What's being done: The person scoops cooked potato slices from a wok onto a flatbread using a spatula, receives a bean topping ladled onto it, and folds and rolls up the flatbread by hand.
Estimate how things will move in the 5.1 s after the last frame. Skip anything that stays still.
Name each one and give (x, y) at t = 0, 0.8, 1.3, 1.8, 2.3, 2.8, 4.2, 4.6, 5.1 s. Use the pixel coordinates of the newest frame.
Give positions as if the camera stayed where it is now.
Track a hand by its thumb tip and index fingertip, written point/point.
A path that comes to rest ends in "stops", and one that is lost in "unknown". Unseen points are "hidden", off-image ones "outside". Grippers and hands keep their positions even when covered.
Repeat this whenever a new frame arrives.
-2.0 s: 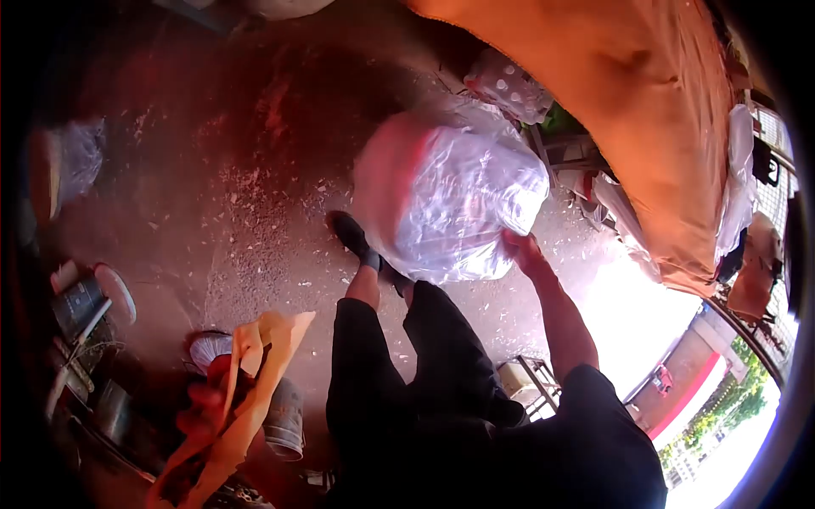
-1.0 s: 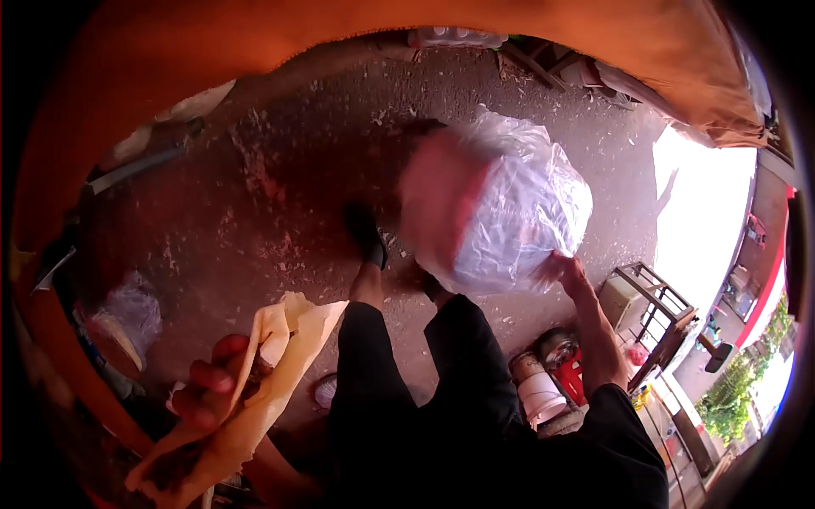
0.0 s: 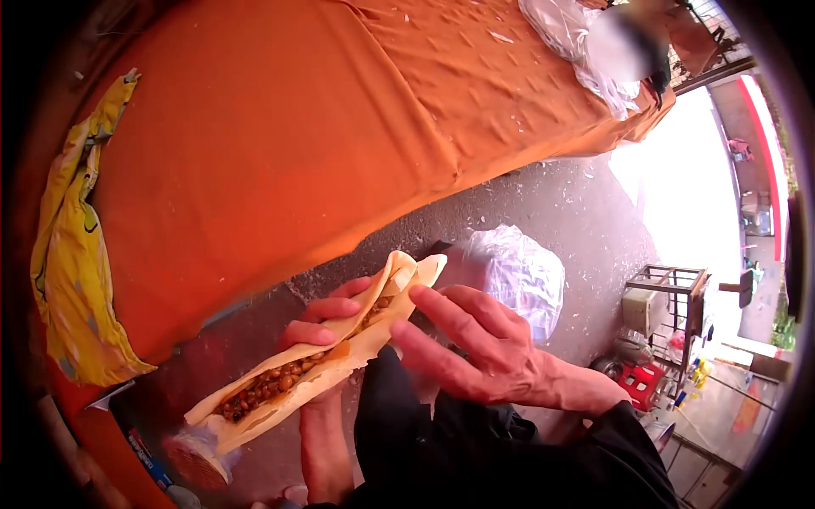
folded flatbread with bean filling: (316, 359) (207, 232) (275, 154) (372, 167) (522, 140) (531, 133) (553, 103) (540, 94) (529, 89)
left hand: (322, 365)/(334, 340) (233, 237)/(237, 153) (283, 161)/(241, 132) (414, 200)/(352, 165) (551, 168)/(541, 144) (555, 149)/(548, 130) (619, 192)/(628, 186) (604, 164)/(606, 151) (591, 147)/(591, 135)
right hand: (419, 354)/(403, 323) (301, 156)/(271, 135) (324, 86)/(298, 77) (417, 110)/(405, 96) (489, 108)/(480, 76) (481, 83)/(480, 53) (519, 85)/(506, 68) (517, 89)/(497, 68) (510, 79)/(493, 65)

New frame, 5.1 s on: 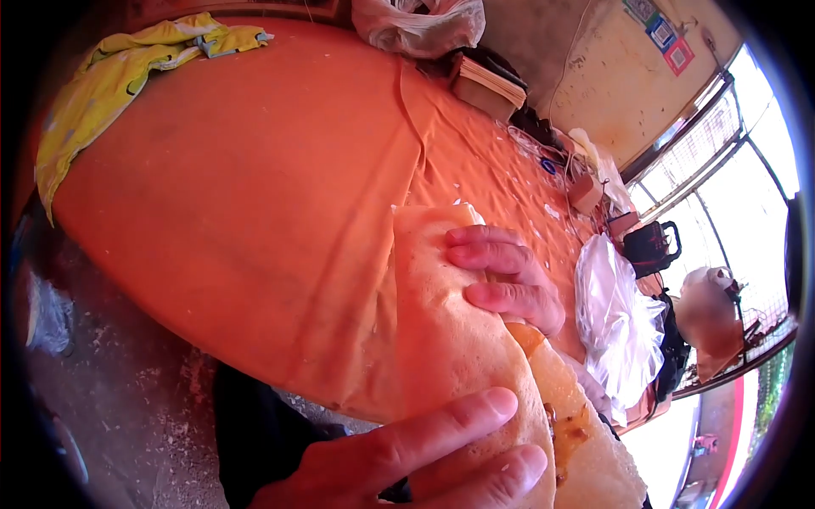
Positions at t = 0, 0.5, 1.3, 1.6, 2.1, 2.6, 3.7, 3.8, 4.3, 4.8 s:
folded flatbread with bean filling: (490, 363) (519, 369) (526, 376) (526, 365) (531, 357) (489, 311) (374, 315) (371, 319) (368, 309) (372, 291)
left hand: (522, 507)/(533, 500) (540, 488)/(563, 469) outside/(552, 505) (549, 500)/(573, 485) (548, 469)/(556, 456) (492, 376)/(484, 296) (370, 293)/(384, 232) (366, 298)/(378, 239) (377, 315)/(375, 239) (395, 319)/(383, 240)
right hand: (482, 331)/(468, 294) (478, 328)/(473, 290) (488, 341)/(486, 297) (487, 331)/(482, 286) (479, 316)/(478, 272) (453, 267)/(471, 222) (465, 262)/(462, 235) (464, 265)/(462, 236) (451, 262)/(447, 237) (451, 262)/(445, 238)

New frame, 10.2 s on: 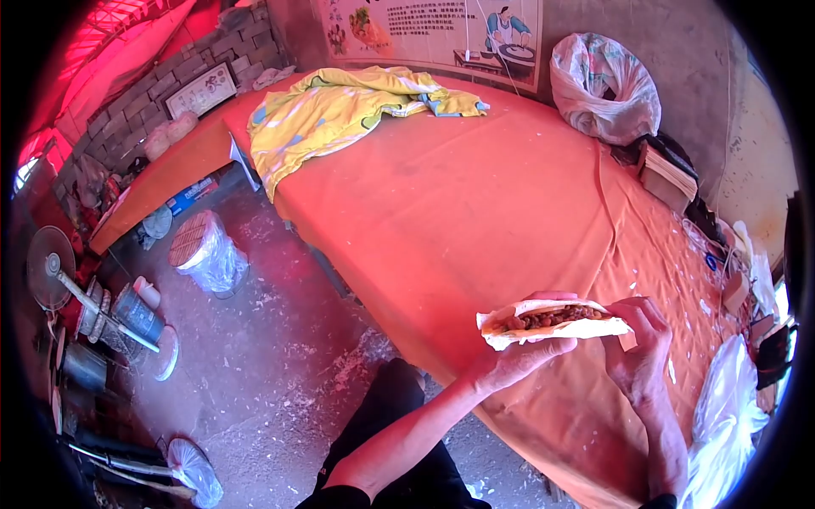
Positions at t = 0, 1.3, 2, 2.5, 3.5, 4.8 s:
folded flatbread with bean filling: (553, 322) (554, 325) (555, 325) (554, 326) (554, 324) (644, 407)
left hand: (573, 341)/(569, 297) (576, 343)/(575, 302) (575, 344)/(575, 301) (576, 344)/(576, 302) (573, 346)/(572, 300) (622, 417)/(627, 343)
right hand: (606, 327)/(612, 311) (598, 331)/(611, 311) (600, 329)/(611, 311) (599, 329)/(610, 312) (608, 326)/(614, 311) (596, 362)/(607, 324)

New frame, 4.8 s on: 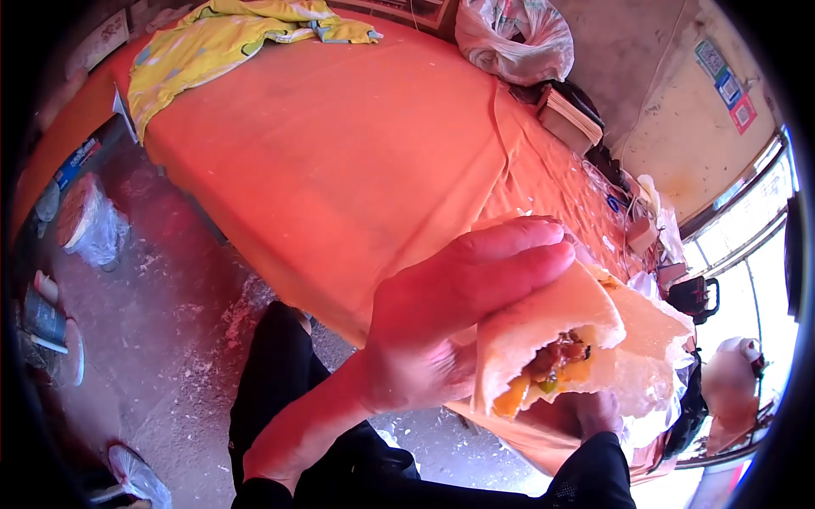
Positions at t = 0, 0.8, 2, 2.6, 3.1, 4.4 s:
folded flatbread with bean filling: (579, 337) (578, 355) (568, 377) (521, 359) (510, 356) (500, 369)
left hand: (554, 350)/(558, 253) (507, 333)/(543, 265) (595, 351)/(624, 339) (559, 351)/(608, 350) (495, 443)/(516, 437) (460, 338)/(451, 239)
right hand: (505, 285)/(514, 241) (530, 324)/(527, 277) (528, 375)/(516, 335) (507, 340)/(499, 301) (493, 334)/(488, 295) (482, 306)/(491, 265)

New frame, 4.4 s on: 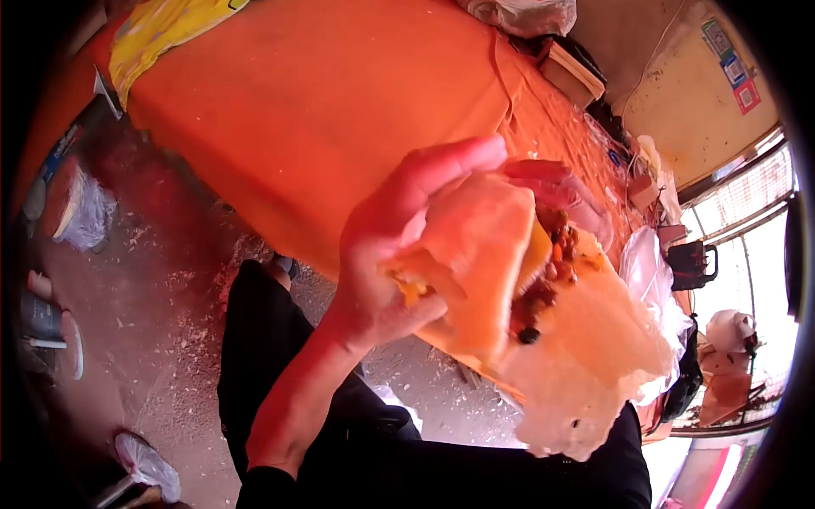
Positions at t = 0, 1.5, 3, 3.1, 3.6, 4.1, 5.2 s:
folded flatbread with bean filling: (535, 299) (179, 323) (182, 288) (185, 293) (189, 298) stops
left hand: (496, 258)/(482, 147) (143, 347)/(159, 292) (181, 303)/(201, 274) (183, 307)/(202, 277) (184, 313)/(203, 283) stops
right hand: (507, 232)/(516, 187) (447, 206)/(450, 192) (256, 302)/(231, 284) (259, 305)/(235, 288) (258, 306)/(233, 291) stops

